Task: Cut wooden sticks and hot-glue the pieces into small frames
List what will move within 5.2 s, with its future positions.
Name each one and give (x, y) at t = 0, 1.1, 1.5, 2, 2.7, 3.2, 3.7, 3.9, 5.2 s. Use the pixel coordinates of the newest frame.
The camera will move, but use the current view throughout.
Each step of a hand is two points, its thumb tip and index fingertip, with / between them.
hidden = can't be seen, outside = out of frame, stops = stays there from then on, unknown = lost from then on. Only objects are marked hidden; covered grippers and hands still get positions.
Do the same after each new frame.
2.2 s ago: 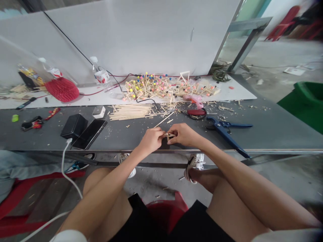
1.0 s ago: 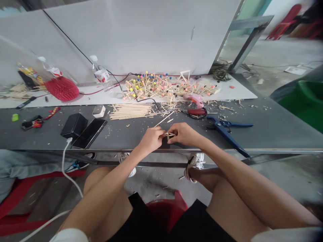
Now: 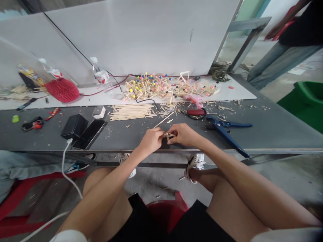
small wooden stick frame: (169, 136) (169, 136) (169, 136) (169, 136) (169, 136) (169, 136) (169, 136) (169, 136) (169, 128)
left hand: (163, 134)/(166, 138) (163, 134)/(166, 138) (163, 134)/(166, 138) (163, 135)/(166, 138) (163, 134)/(165, 138) (163, 134)/(165, 139) (164, 134)/(166, 138) (164, 134)/(165, 138) (161, 130)/(162, 126)
right hand: (169, 142)/(169, 138) (169, 142)/(169, 138) (169, 142)/(169, 138) (169, 142)/(169, 138) (169, 142)/(169, 138) (169, 142)/(169, 138) (169, 142)/(169, 137) (169, 142)/(169, 137) (168, 136)/(169, 130)

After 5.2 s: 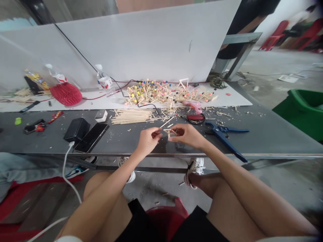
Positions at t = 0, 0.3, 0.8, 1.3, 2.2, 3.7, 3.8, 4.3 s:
left hand: (162, 134)/(163, 131) (165, 134)/(166, 131) (167, 134)/(169, 131) (161, 141)/(163, 138) (164, 138)/(166, 139) stops
right hand: (169, 140)/(170, 135) (170, 139)/(168, 133) (169, 141)/(166, 130) (172, 147)/(169, 139) (171, 144)/(170, 138) stops

